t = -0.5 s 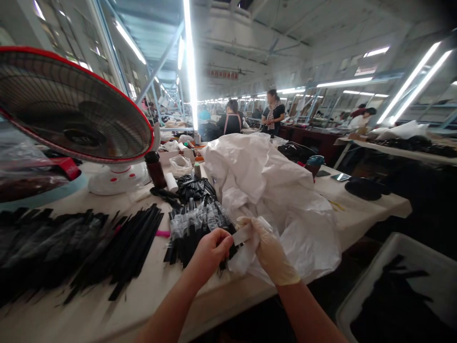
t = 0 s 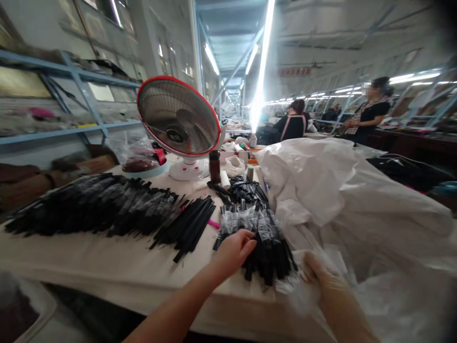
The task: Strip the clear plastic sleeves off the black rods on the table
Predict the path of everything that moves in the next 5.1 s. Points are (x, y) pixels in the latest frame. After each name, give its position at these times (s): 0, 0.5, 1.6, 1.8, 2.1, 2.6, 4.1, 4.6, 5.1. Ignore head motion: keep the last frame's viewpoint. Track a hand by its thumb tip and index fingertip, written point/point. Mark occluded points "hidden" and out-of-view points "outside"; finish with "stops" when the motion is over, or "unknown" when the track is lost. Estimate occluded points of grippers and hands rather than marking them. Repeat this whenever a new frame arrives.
bunch of clear plastic sleeves: (307, 283) (308, 282) (308, 257) (304, 259) (303, 254) (281, 278) (294, 268) (306, 262) (300, 252)
small bunch of black rods: hidden (194, 218) (252, 253) (255, 252) (257, 253) (253, 249) (263, 249) (253, 255) (249, 251)
left hand: (251, 241)/(252, 240) (207, 224)/(204, 220) (246, 269)/(245, 272) (253, 266)/(252, 270) (259, 261)/(258, 261) (254, 260)/(246, 269) (264, 252)/(262, 258) (247, 263)/(248, 258) (254, 256)/(252, 241)
right hand: (302, 254)/(305, 278) (309, 264)/(314, 292) (304, 240)/(302, 252) (281, 246)/(280, 250) (276, 250)/(272, 248) (284, 245)/(272, 248) (289, 243)/(290, 257) (302, 233)/(301, 247) (267, 243)/(261, 241)

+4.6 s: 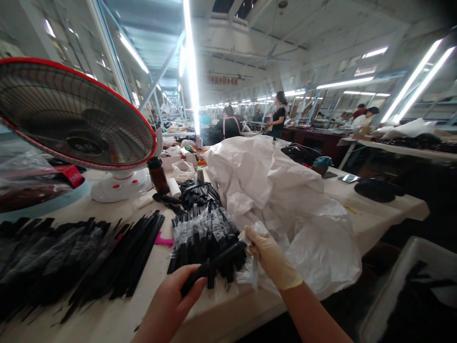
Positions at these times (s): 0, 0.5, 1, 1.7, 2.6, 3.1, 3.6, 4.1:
bunch of clear plastic sleeves: (254, 252) (247, 245) (240, 256) (232, 269) (226, 266) (235, 268) (239, 254) (243, 256)
small bunch of black rods: (208, 267) (205, 264) (200, 270) (178, 239) (204, 264) (190, 302) (212, 304) (206, 281)
left hand: (202, 279)/(205, 272) (209, 267)/(207, 250) (207, 271)/(202, 285) (182, 235)/(180, 245) (215, 259)/(215, 269) (213, 266)/(213, 284) (231, 279)/(236, 303) (216, 281)/(221, 290)
right hand: (246, 227)/(249, 239) (217, 249)/(214, 249) unknown

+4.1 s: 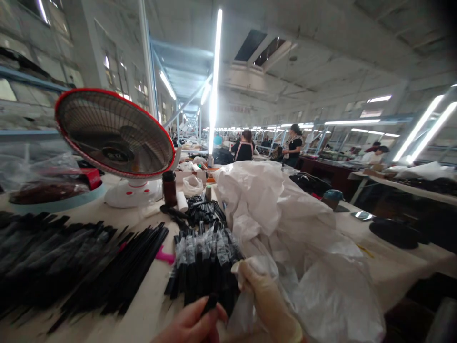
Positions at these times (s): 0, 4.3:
left hand: (221, 307)/(224, 321) (146, 265)/(143, 261)

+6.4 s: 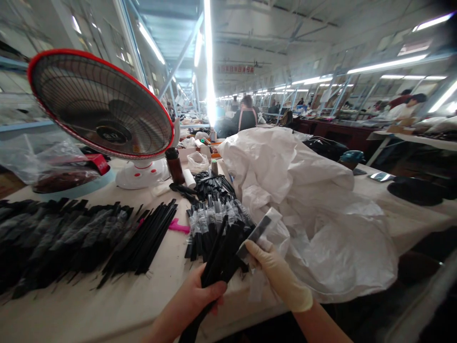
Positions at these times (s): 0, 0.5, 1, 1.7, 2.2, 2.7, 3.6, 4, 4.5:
bunch of clear plastic sleeves: (266, 248) (255, 258) (268, 250) (254, 261) (270, 248) (269, 248) (271, 240) (269, 249) (264, 251)
thick bunch of black rods: (213, 272) (221, 260) (210, 238) (226, 246) (215, 268) (208, 263) (214, 261) (221, 258) (208, 218)
left hand: (234, 279)/(225, 277) (233, 274)/(223, 280) (224, 243)/(220, 252) (242, 255)/(235, 253) (230, 280)/(223, 279) (215, 280)/(212, 277) (228, 273)/(219, 278) (232, 274)/(223, 282) (217, 219)/(216, 221)
right hand: (239, 247)/(238, 257) (246, 242)/(238, 241) (256, 232)/(248, 230) (247, 247)/(240, 249) (267, 223)/(265, 238) (263, 225)/(265, 244) (257, 231)/(247, 237) (256, 238)/(242, 243) (267, 223)/(258, 222)

